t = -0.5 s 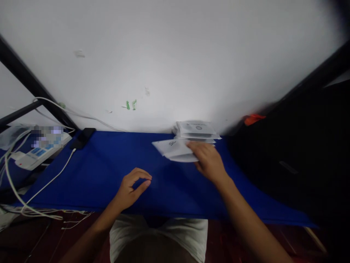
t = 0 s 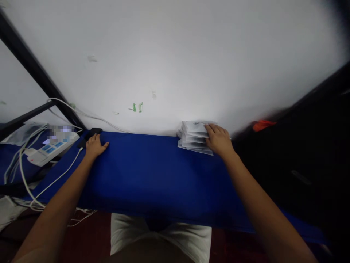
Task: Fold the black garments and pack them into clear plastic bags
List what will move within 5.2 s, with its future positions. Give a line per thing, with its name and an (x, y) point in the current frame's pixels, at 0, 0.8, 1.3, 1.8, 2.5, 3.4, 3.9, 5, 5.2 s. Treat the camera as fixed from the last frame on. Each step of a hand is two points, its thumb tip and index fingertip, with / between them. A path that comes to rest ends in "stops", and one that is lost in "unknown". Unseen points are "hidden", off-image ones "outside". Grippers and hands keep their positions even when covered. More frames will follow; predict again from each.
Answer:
left hand: (108, 141)/(98, 134) (151, 147)/(149, 141) (164, 155)/(165, 150) (164, 156)/(165, 150) (165, 156)/(165, 150) (164, 156)/(166, 151) (164, 155)/(165, 151) stops
right hand: (207, 137)/(205, 125) (169, 158)/(168, 158) (166, 155)/(169, 159) (168, 155)/(165, 153) (168, 159)/(164, 153) stops

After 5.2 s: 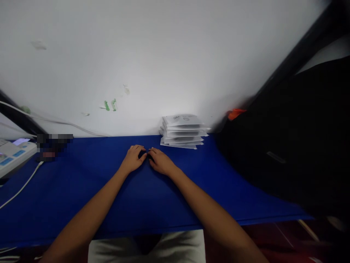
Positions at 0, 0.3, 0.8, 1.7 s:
folded white printed paper bag: (182, 120) (182, 120) (181, 120) (141, 153)
left hand: (145, 154)/(146, 151) (143, 152)/(144, 149) (141, 149)/(142, 149) (117, 135)/(125, 139)
right hand: (150, 160)/(146, 154) (151, 153)/(147, 150) (190, 133)/(186, 120) (146, 157)/(139, 152)

